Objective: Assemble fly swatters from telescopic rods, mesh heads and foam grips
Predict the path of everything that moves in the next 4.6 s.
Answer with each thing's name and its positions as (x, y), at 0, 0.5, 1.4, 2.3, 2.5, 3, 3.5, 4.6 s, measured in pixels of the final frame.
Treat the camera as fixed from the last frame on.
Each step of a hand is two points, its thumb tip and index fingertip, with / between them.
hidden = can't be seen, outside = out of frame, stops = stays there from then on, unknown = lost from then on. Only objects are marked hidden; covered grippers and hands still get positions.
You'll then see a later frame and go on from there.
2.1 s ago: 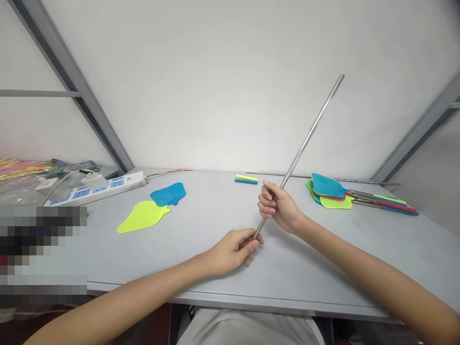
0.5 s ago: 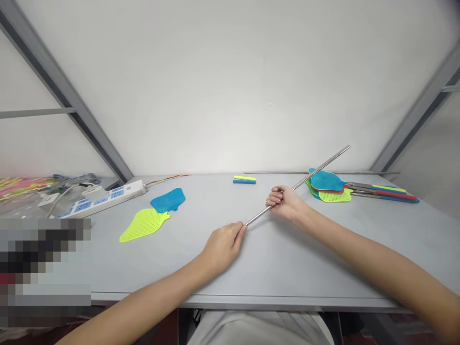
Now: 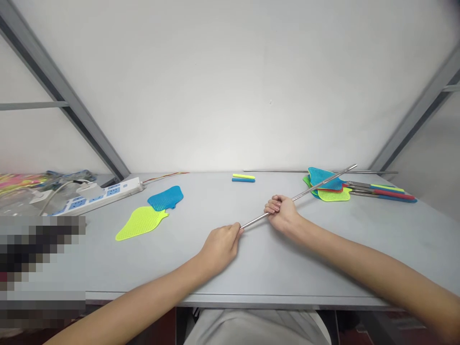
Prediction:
silver telescopic metal rod: (293, 200) (296, 212) (294, 210) (295, 176) (293, 178) (293, 174) (294, 181) (258, 198)
left hand: (242, 232)/(238, 240) (241, 235)/(238, 243) (244, 236)/(240, 246) (252, 237)/(241, 251) (253, 238)/(239, 250) (253, 240)/(239, 251) (257, 257)/(257, 264) (235, 234)/(232, 203)
right hand: (273, 199)/(279, 200) (273, 210)/(279, 211) (272, 209)/(277, 211) (277, 177)/(281, 176) (285, 168)/(289, 168) (287, 162)/(290, 162) (303, 152)/(307, 151) (287, 174)/(296, 177)

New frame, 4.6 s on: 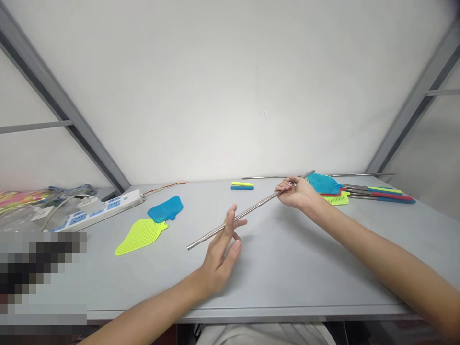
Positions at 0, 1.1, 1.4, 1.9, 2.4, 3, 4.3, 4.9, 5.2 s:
silver telescopic metal rod: (257, 206) (264, 215) (271, 217) (278, 220) (260, 218) (260, 216) (283, 188) stops
left hand: (235, 243)/(231, 213) (233, 226)/(237, 229) (233, 228)/(237, 230) (235, 229)/(238, 237) (241, 228)/(246, 217) (248, 237)/(251, 219) (239, 227)/(231, 202) stops
right hand: (285, 181)/(294, 184) (280, 195)/(284, 206) (285, 197)/(285, 215) (284, 200)/(283, 220) (275, 199)/(280, 205) (274, 197)/(280, 201) (299, 171)/(304, 175) (297, 173)/(302, 176) (295, 173)/(301, 177)

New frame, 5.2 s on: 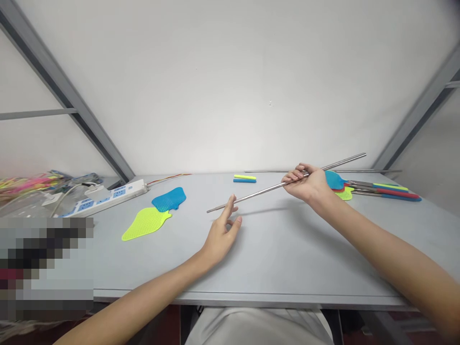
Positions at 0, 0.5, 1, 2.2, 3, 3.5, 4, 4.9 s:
silver telescopic metal rod: (284, 184) (271, 199) (269, 206) (268, 218) (273, 231) (274, 235) (277, 237) (274, 228)
left hand: (240, 218)/(232, 195) (238, 213)/(234, 193) (250, 206)/(248, 205) (255, 216)/(242, 223) (256, 227)/(243, 235) (255, 230)/(246, 238) (258, 232)/(250, 241) (252, 220)/(232, 221)
right hand: (298, 166)/(304, 171) (290, 191)/(294, 191) (287, 199)/(289, 198) (265, 207)/(262, 217) (258, 227)/(265, 238) (259, 230)/(266, 241) (261, 234)/(265, 244) (260, 222)/(261, 233)

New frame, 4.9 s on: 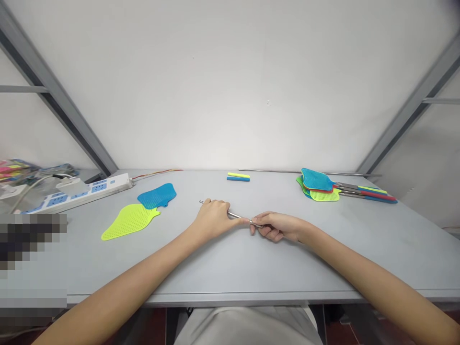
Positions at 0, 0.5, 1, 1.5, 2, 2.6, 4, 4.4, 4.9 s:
left hand: (245, 219)/(225, 220) (248, 229)/(224, 229) (248, 226)/(225, 231) (248, 226)/(227, 234) (250, 227)/(229, 236) (252, 229)/(234, 237) (247, 229)/(227, 229) (249, 229)/(228, 234) (250, 227)/(230, 236)

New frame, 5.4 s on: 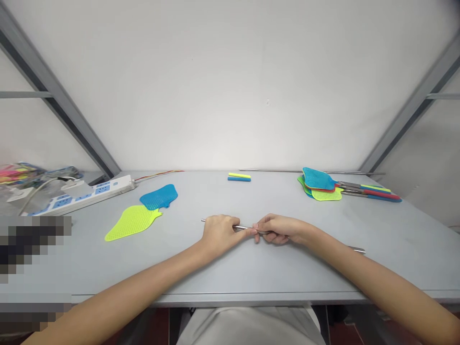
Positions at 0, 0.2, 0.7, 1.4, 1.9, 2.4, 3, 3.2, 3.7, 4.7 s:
silver telescopic metal rod: (275, 234) (276, 235) (279, 235) (280, 237) (280, 236) (280, 236) (278, 233) (282, 229) (281, 220) (292, 228)
left hand: (253, 227)/(233, 238) (255, 229)/(234, 238) (255, 230)/(240, 239) (256, 228)/(239, 237) (254, 228)/(241, 233) (253, 228)/(241, 232) (247, 228)/(234, 230) (247, 225)/(235, 229) (235, 214)/(225, 220) (242, 229)/(234, 236)
right hand: (254, 226)/(258, 240) (254, 226)/(258, 242) (254, 227)/(258, 243) (255, 228)/(257, 241) (254, 227)/(256, 242) (254, 227)/(255, 241) (255, 223)/(256, 238) (259, 222)/(257, 236) (266, 216)/(262, 227) (269, 226)/(278, 238)

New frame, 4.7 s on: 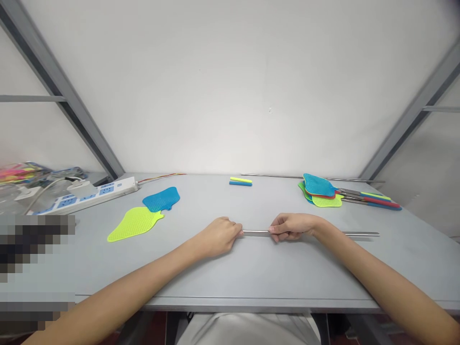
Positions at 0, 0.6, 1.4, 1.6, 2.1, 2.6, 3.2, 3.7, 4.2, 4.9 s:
silver telescopic metal rod: (293, 233) (300, 238) (302, 242) (302, 242) (302, 242) (297, 241) (283, 227) (280, 226) (280, 228) (288, 230)
left hand: (243, 233)/(235, 240) (246, 236)/(237, 244) (249, 242)/(240, 250) (249, 241)/(240, 250) (249, 241)/(241, 250) (247, 233)/(238, 243) (241, 225)/(237, 232) (239, 223)/(236, 229) (237, 225)/(231, 232) (241, 236)/(236, 241)
right hand: (270, 231)/(279, 243) (270, 236)/(278, 248) (266, 241)/(275, 253) (266, 242)/(275, 253) (264, 240)/(274, 253) (264, 232)/(267, 249) (271, 216)/(270, 230) (271, 221)/(274, 233) (272, 232)/(274, 237) (274, 235)/(279, 243)

